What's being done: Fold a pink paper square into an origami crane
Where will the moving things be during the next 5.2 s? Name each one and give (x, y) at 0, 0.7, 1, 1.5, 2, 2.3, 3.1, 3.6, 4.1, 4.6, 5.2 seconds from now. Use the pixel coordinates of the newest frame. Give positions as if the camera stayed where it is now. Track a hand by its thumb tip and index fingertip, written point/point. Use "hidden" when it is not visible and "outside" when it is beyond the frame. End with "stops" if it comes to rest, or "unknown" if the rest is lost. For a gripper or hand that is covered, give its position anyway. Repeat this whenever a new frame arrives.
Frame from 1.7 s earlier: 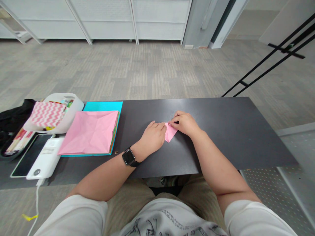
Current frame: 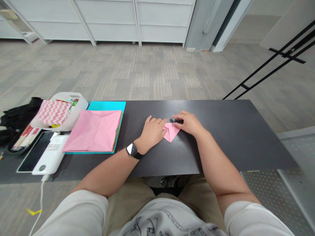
folded pink origami paper: (171, 131) (168, 131) (168, 131) (169, 132) (169, 133) (169, 134) (169, 131) (168, 129) (168, 126) (170, 124) (169, 128)
left hand: (166, 129)/(167, 122) (161, 122)/(164, 119) (162, 123)/(165, 125) (162, 123)/(165, 124) (164, 125)/(165, 126) (164, 124)/(167, 125) (163, 128)/(168, 128) (166, 138)/(168, 125) (168, 139)/(168, 123) (169, 128)/(166, 123) (162, 123)/(165, 122)
right hand: (174, 124)/(171, 119) (170, 126)/(168, 124) (170, 126)/(166, 124) (170, 120)/(172, 125) (174, 127)/(171, 126) (175, 125)/(171, 125) (175, 121)/(171, 119) (175, 127)/(171, 122) (173, 131)/(172, 129) (173, 122)/(172, 122) (172, 120)/(170, 122)

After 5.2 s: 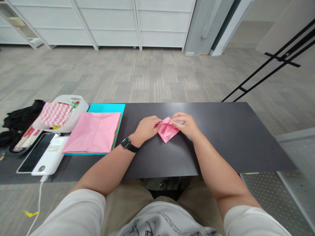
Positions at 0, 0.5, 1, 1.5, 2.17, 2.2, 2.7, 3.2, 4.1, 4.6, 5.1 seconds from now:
folded pink origami paper: (167, 130) (166, 129) (167, 131) (167, 130) (168, 130) (168, 130) (166, 124) (168, 123) (167, 121) (165, 119) (165, 118)
left hand: (160, 125)/(163, 124) (160, 124)/(162, 123) (160, 125)/(162, 120) (159, 124)/(160, 113) (161, 123)/(164, 116) (161, 123)/(164, 116) (154, 119)/(156, 116) (159, 123)/(164, 122) (163, 127)/(165, 125) (162, 127)/(166, 126) (163, 130)/(166, 129)
right hand: (170, 122)/(168, 123) (170, 124)/(166, 122) (169, 125)/(167, 124) (172, 123)/(168, 121) (172, 121)/(168, 120) (172, 120)/(168, 119) (170, 125)/(172, 126) (176, 121)/(173, 120) (179, 116)/(178, 118) (170, 124)/(170, 123) (169, 125)/(171, 126)

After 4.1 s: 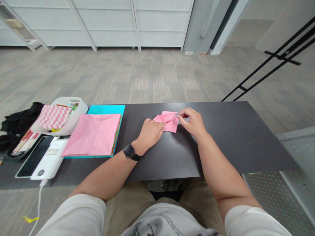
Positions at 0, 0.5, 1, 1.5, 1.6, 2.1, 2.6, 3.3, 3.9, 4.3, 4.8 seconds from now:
folded pink origami paper: (167, 122) (165, 119) (165, 119) (165, 119) (165, 120) (167, 122) (167, 120) (165, 118) (169, 116) (170, 116) (166, 114)
left hand: (164, 128)/(165, 126) (162, 128)/(166, 127) (163, 131)/(167, 130) (167, 135)/(169, 133) (167, 135)/(169, 134) (167, 137)/(168, 136) (169, 139)/(170, 133) (167, 138)/(164, 133) (165, 133)/(161, 133) (163, 129)/(161, 130) (173, 144)/(174, 129)
right hand: (179, 117)/(179, 118) (171, 125)/(170, 124) (170, 126)/(172, 127) (170, 126)/(172, 120) (169, 127)/(172, 116) (174, 119)/(181, 108) (180, 113)/(182, 107) (168, 126)/(169, 121) (174, 121)/(175, 117) (174, 120)/(176, 117) (175, 120)/(172, 117)

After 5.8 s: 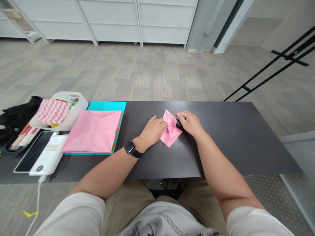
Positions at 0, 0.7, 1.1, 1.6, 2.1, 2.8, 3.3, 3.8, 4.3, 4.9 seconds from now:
folded pink origami paper: (170, 129) (171, 134) (171, 135) (171, 136) (170, 135) (167, 128) (168, 128) (168, 128) (169, 129) (173, 135)
left hand: (165, 127)/(167, 129) (165, 133)/(167, 121) (165, 133)/(167, 122) (165, 133)/(167, 122) (165, 132)/(167, 123) (162, 125)/(166, 122) (165, 130)/(167, 123) (167, 132)/(168, 123) (172, 142)/(169, 123) (173, 146)/(175, 133)
right hand: (178, 115)/(173, 118) (175, 121)/(171, 121) (172, 121)/(168, 121) (170, 124)/(166, 123) (170, 126)/(166, 124) (171, 125)/(170, 124) (171, 135)/(170, 126) (172, 140)/(170, 126) (175, 123)/(173, 120) (174, 123)/(176, 112)

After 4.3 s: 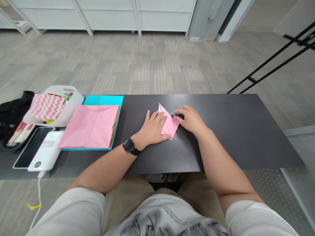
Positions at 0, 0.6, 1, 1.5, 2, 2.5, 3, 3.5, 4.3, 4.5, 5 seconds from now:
folded pink origami paper: (169, 123) (173, 130) (175, 133) (176, 132) (175, 132) (176, 133) (171, 126) (171, 127) stops
left hand: (171, 137)/(169, 117) (173, 141)/(175, 128) (173, 145)/(176, 130) (173, 144)/(176, 130) (173, 144)/(177, 128) (174, 144)/(176, 127) (171, 135)/(171, 118) (171, 135)/(172, 118) (166, 130)/(168, 124) (166, 126)/(168, 122) (162, 121)/(167, 120)
right hand: (175, 117)/(173, 114) (174, 117)/(176, 106) (173, 112)/(178, 104) (172, 111)/(178, 104) (174, 108)/(178, 104) (173, 113)/(177, 105) (175, 123)/(176, 108) (174, 123)/(175, 108) (174, 123)/(174, 109) (174, 123)/(170, 119) (175, 123)/(168, 124)

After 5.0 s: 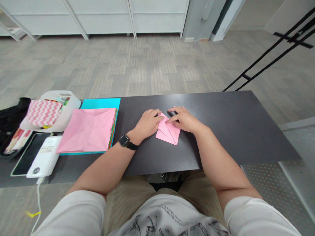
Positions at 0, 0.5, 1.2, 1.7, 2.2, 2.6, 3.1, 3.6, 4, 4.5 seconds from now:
folded pink origami paper: (167, 129) (168, 130) (169, 128) (169, 125) (168, 122) (166, 113) (169, 102) (163, 118) stops
left hand: (159, 121)/(164, 120) (161, 122)/(163, 121) (165, 127)/(167, 126) (163, 125)/(167, 122) (161, 120)/(160, 106) (163, 114)/(160, 109) (139, 100)/(137, 94) (157, 120)/(158, 116) (156, 122)/(155, 115) (159, 123)/(153, 111)
right hand: (173, 122)/(166, 124) (172, 123)/(165, 124) (172, 122)/(167, 121) (174, 119)/(171, 117) (172, 116)/(173, 117) (171, 111)/(173, 107) (178, 107)/(174, 105) (166, 122)/(162, 121) (166, 124)/(164, 125) (166, 124)/(163, 122)

